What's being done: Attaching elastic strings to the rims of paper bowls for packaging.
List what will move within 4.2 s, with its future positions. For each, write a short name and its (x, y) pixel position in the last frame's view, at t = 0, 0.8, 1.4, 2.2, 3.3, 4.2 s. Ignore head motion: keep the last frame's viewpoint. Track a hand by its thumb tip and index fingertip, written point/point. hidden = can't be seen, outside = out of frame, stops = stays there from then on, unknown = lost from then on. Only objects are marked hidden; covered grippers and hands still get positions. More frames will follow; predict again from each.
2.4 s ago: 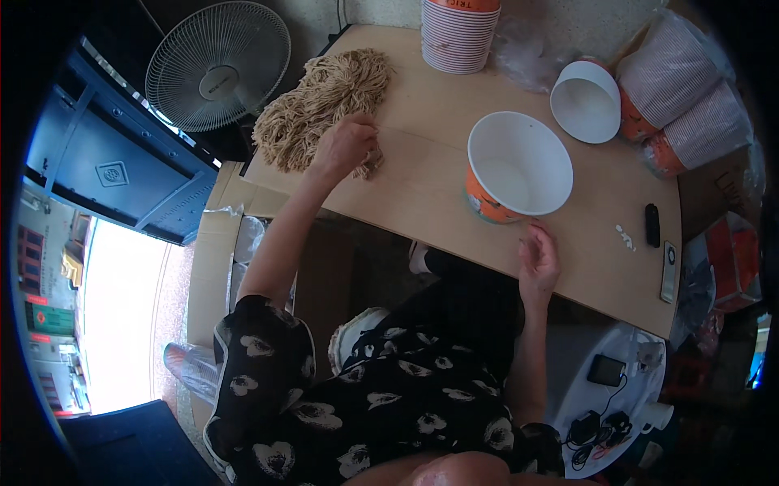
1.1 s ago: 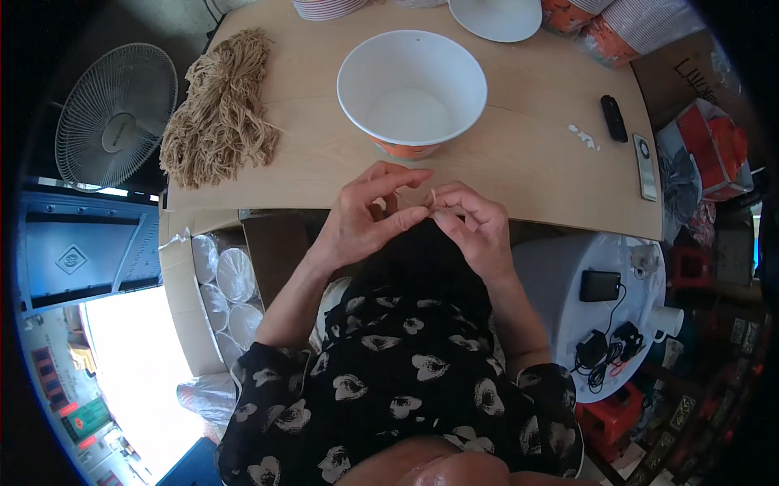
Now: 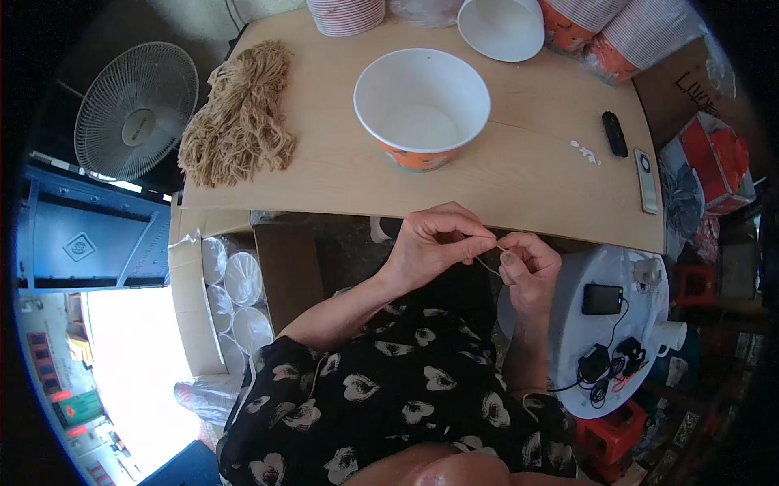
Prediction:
orange paper bowl with white interior: (421, 108) (408, 103) (411, 100) (410, 104) (384, 130) (384, 130)
single tan elastic string: (489, 262) (463, 179) (449, 161) (452, 240) (479, 125) (500, 132)
left hand: (485, 246)/(491, 239) (403, 143)/(423, 116) (409, 140)/(431, 108) (441, 138)/(454, 128) (456, 149)/(474, 106) (483, 127)/(483, 133)
right hand: (504, 251)/(503, 245) (453, 165)/(462, 160) (438, 151)/(451, 147) (458, 150)/(459, 147) (481, 120)/(478, 118) (513, 136)/(512, 92)

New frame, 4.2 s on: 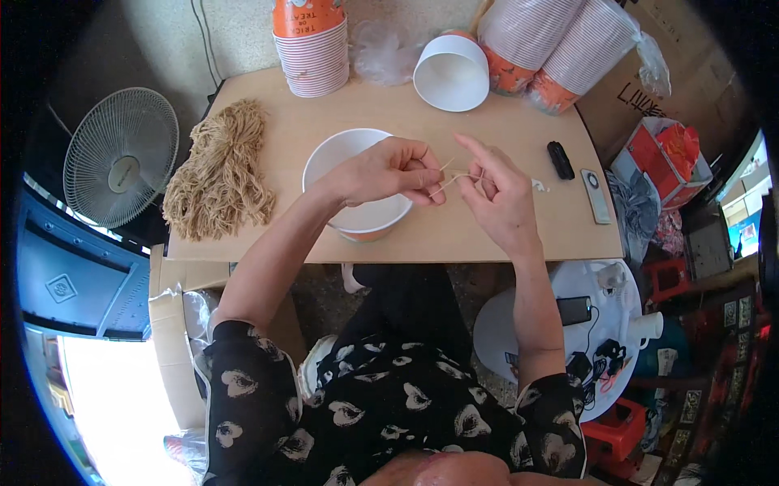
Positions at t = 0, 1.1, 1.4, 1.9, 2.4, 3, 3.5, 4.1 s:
single tan elastic string: (453, 179) (450, 178) (450, 177) (443, 178) (440, 182) (440, 185) (442, 185) (436, 204)
left hand: (439, 177)/(440, 181) (437, 184)/(450, 166) (435, 177)/(440, 175) (434, 176)/(431, 179) (431, 184)/(434, 180) (431, 191)/(435, 186) (430, 186)/(435, 186) (428, 200)/(430, 194)
right hand: (464, 180)/(460, 144) (453, 174)/(451, 169) (449, 181)/(447, 178) (443, 184)/(442, 189) (446, 181)/(449, 190) (452, 181)/(441, 190) (462, 179)/(447, 184) (439, 199)/(437, 196)

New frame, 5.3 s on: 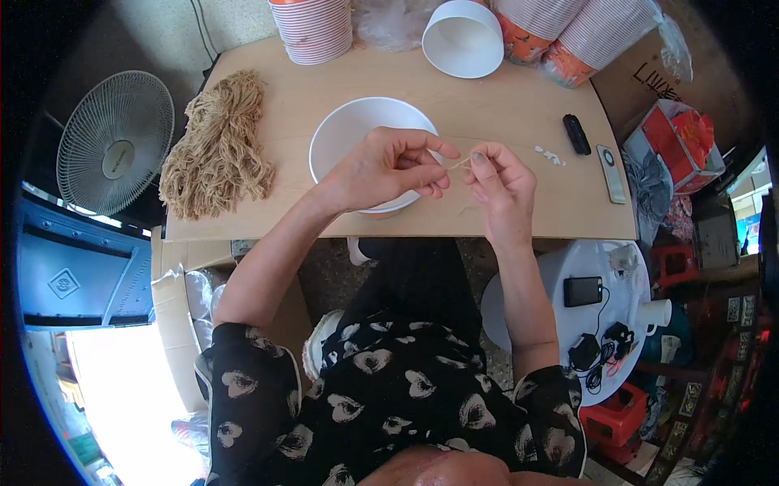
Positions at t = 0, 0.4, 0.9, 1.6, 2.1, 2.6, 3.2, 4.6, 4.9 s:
orange paper bowl with white interior: (371, 156) (371, 156) (371, 156) (361, 131) (388, 117) (388, 117) (388, 117) (378, 119) (382, 114)
single tan elastic string: (459, 165) (459, 207) (478, 239) (389, 214) (391, 132) (380, 148) (380, 151) (387, 120) (399, 116)
left hand: (445, 174)/(455, 160) (443, 201)/(441, 195) (386, 185)/(384, 151) (410, 145)/(416, 151) (391, 236)/(401, 199) (387, 206)/(386, 199) (383, 210)/(382, 203) (353, 198)/(360, 198) (354, 155)/(358, 155)
right hand: (477, 156)/(470, 156) (475, 209)/(483, 209) (524, 268)/(521, 263) (411, 252)/(406, 252) (397, 219)/(389, 216) (440, 220)/(435, 219) (460, 223)/(454, 223) (379, 145)/(373, 134) (376, 152)/(376, 142)

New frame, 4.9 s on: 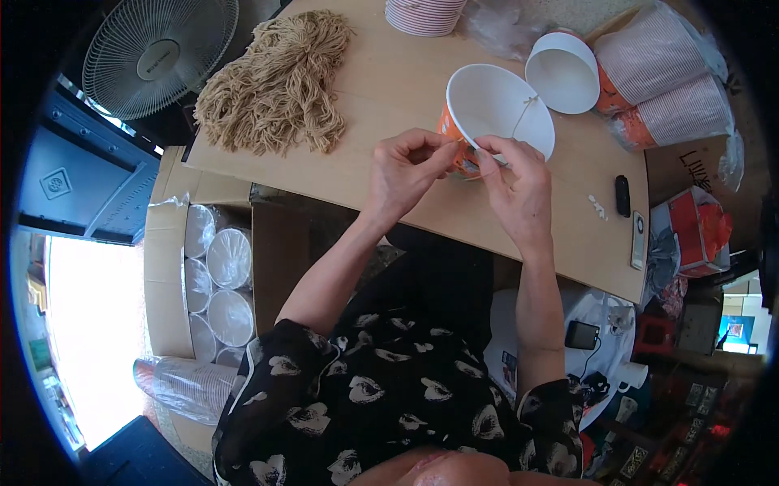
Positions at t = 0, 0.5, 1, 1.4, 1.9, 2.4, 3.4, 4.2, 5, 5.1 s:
single tan elastic string: (514, 129) (513, 130) (492, 169) (485, 170) (483, 171) (487, 176) (488, 155) (468, 132) (470, 137) (471, 137)
left hand: (452, 146)/(451, 147) (459, 148)/(457, 154) (461, 142)/(457, 148) (460, 145)/(459, 151) (462, 151)/(457, 150) (461, 153)/(458, 152) (439, 170)/(452, 155) (441, 130)/(440, 123) (469, 96)/(456, 99) (470, 96)/(456, 99)
right hand: (481, 155)/(483, 144) (479, 154)/(482, 146) (495, 135)/(487, 129) (482, 140)/(473, 133) (476, 141)/(472, 141) (481, 140)/(477, 140) (492, 132)/(493, 137) (482, 134)/(479, 136) (484, 158)/(490, 143) (479, 157)/(486, 142)

